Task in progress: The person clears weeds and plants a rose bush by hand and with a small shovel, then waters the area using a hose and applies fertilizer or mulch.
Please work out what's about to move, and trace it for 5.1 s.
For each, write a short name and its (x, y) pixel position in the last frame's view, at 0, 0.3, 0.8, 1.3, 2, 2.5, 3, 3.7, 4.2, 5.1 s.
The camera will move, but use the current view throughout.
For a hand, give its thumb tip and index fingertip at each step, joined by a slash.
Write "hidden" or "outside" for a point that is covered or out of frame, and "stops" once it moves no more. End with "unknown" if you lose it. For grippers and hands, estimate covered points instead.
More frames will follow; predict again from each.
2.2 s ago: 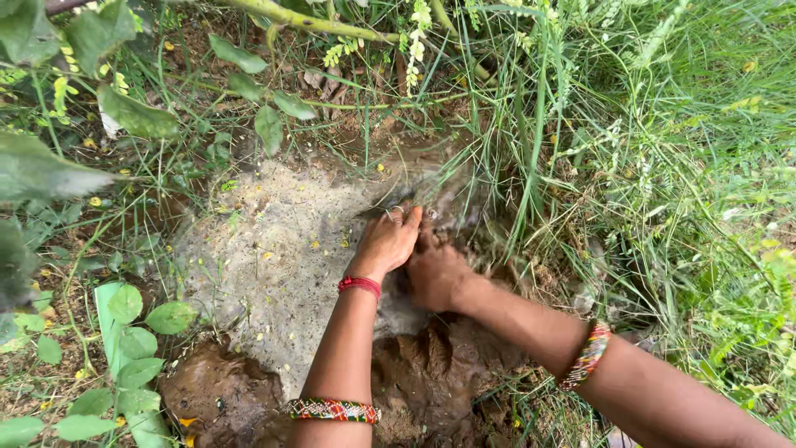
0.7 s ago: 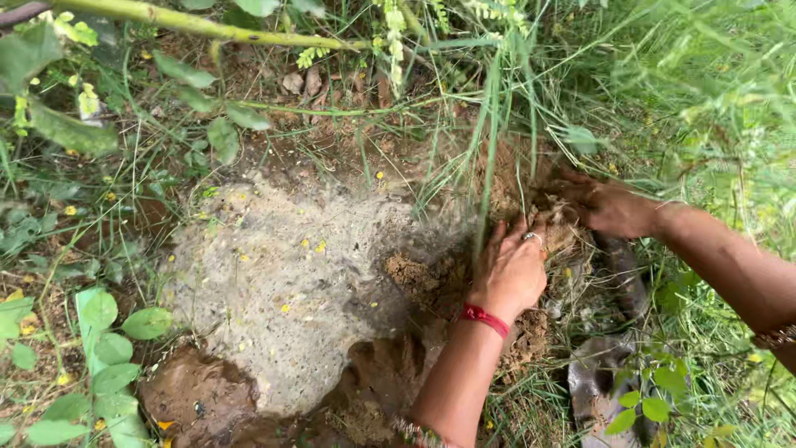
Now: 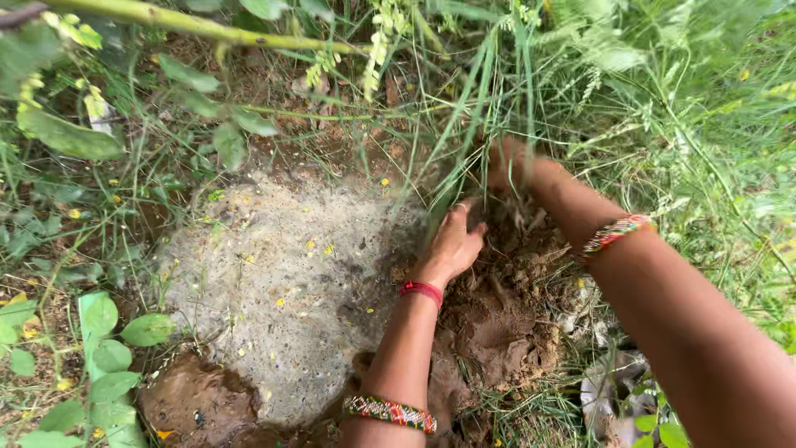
left hand: (481, 225)/(471, 191) (469, 233)/(454, 223) (502, 275)/(497, 266) (518, 287)/(500, 261) (455, 241)/(443, 222) (344, 193)/(334, 158) (359, 162)/(343, 138) (385, 219)/(370, 196) (403, 270)/(409, 261) (422, 202)/(405, 193)
right hand: (488, 183)/(493, 170) (487, 200)/(489, 190) (530, 263)/(521, 244) (536, 277)/(511, 259) (473, 215)/(489, 202) (416, 185)/(412, 158) (405, 152)/(405, 130) (419, 208)/(426, 202) (431, 252)/(428, 241) (469, 185)/(464, 159)

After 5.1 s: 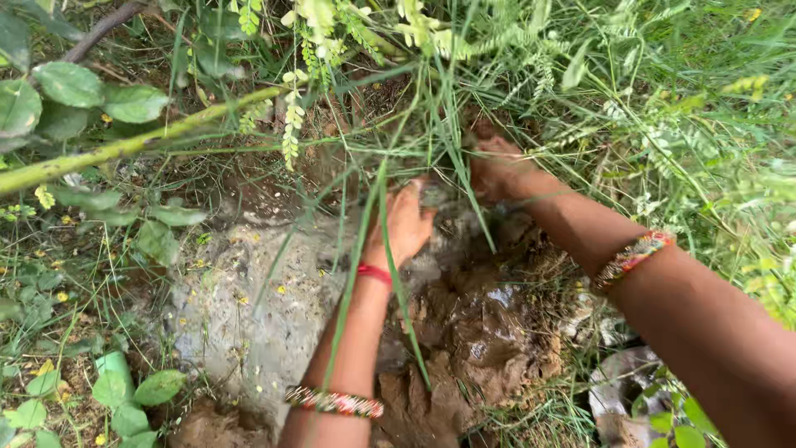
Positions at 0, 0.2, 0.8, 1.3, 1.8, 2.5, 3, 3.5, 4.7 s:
left hand: (430, 212)/(411, 204) (429, 199)/(418, 164) (422, 212)/(408, 193) (326, 197)/(299, 167) (320, 187)/(299, 143) (320, 222)/(299, 199) (342, 272)/(342, 263) (348, 327)/(340, 308) (306, 218)/(313, 222)
right hand: (477, 186)/(468, 159) (470, 161)/(464, 136) (460, 183)/(452, 164) (385, 204)/(388, 179) (361, 200)/(356, 148) (361, 236)/(376, 217) (406, 280)/(402, 276) (337, 232)/(354, 216) (317, 243)/(327, 253)

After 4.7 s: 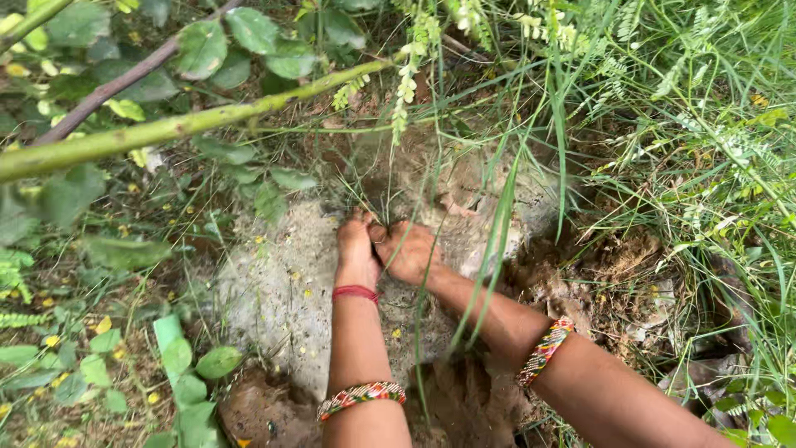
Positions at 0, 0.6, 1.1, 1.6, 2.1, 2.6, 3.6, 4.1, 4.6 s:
bunch of grass weeds: (371, 212) (423, 285) (469, 354) (558, 301) (553, 253) (590, 233) (426, 338) (357, 334) (398, 327)
left hand: (356, 209)/(363, 213) (403, 270)/(408, 279) (434, 341)/(453, 339) (529, 316)/(525, 308) (555, 256)/(548, 232) (612, 232)/(597, 223) (399, 313)/(412, 331) (368, 323)/(374, 322) (393, 345)/(399, 344)
right hand: (374, 232)/(381, 244) (442, 322)/(448, 326) (499, 437)/(523, 427) (649, 326)/(633, 318) (604, 266)/(605, 273) (654, 264)/(647, 254) (433, 351)/(442, 350) (394, 378)/(399, 369) (420, 291)/(391, 248)

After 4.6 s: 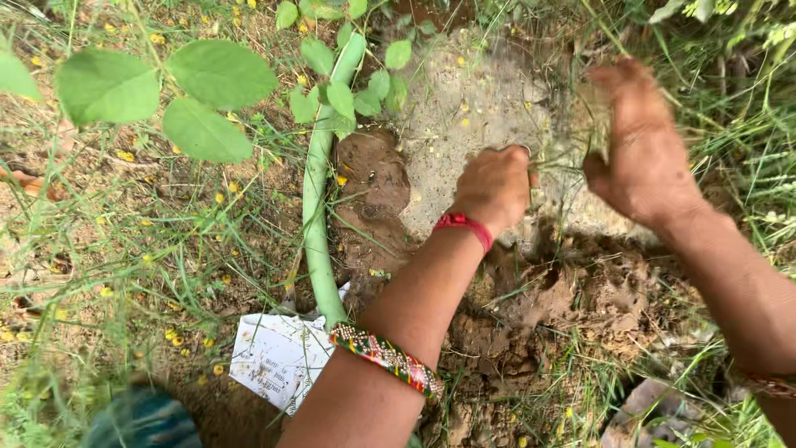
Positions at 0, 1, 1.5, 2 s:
bunch of grass weeds: (540, 162) (501, 130) (480, 144) (556, 166)
left hand: (523, 171)/(521, 177) (505, 134)/(494, 152) (487, 153)/(475, 163) (562, 173)/(548, 165)
right hand: (602, 144)/(615, 92) (599, 138)/(606, 148) (533, 165)/(541, 169) (529, 217)/(527, 225)

